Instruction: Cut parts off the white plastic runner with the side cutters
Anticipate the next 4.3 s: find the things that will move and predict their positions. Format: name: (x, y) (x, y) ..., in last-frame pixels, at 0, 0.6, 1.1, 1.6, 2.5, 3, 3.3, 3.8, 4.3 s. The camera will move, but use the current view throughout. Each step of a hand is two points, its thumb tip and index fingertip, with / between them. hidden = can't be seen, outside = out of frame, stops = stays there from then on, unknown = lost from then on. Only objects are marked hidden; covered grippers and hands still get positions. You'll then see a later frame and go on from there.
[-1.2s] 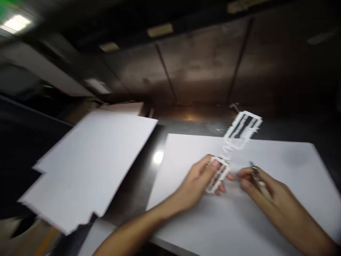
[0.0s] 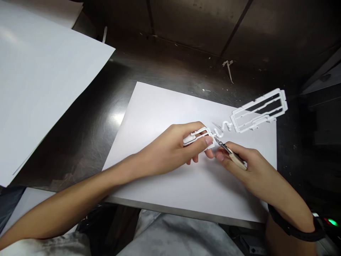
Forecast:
side cutters with cream handles: (230, 153) (229, 157) (227, 158) (225, 159) hidden hidden (266, 132) (261, 132) (266, 133)
white plastic frame part: (199, 138) (197, 143) (197, 144) (189, 142) (170, 142) (160, 142) hidden hidden hidden
white plastic frame with curly runner: (259, 111) (254, 125) (251, 127) (218, 121) (204, 138) (214, 154) (208, 130) (188, 104) (190, 112)
left hand: (218, 141)/(216, 150) (213, 146)/(209, 158) (213, 147)/(209, 159) (203, 146)/(196, 156) (215, 145)/(212, 134) (228, 161)/(222, 145) (214, 124)/(221, 120) (185, 90)/(207, 82) (184, 88)/(210, 99)
right hand: (217, 155)/(220, 161) (215, 160)/(218, 172) (212, 159)/(216, 171) (212, 159)/(229, 175) unknown

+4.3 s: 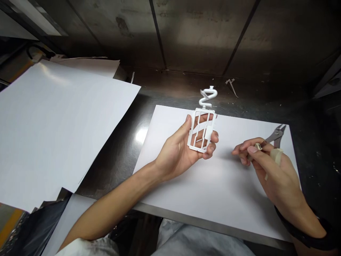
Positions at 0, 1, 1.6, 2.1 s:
side cutters with cream handles: (273, 142) (246, 161) (245, 164) hidden
white plastic frame with curly runner: (202, 130) (214, 146) (213, 150) (213, 151)
left hand: (196, 113)/(216, 120) (228, 147)/(225, 155) (227, 152)/(226, 159) (226, 153)/(223, 159)
right hand: (247, 146)/(240, 150) (230, 162)/(233, 169) (228, 165)/(233, 174) unknown

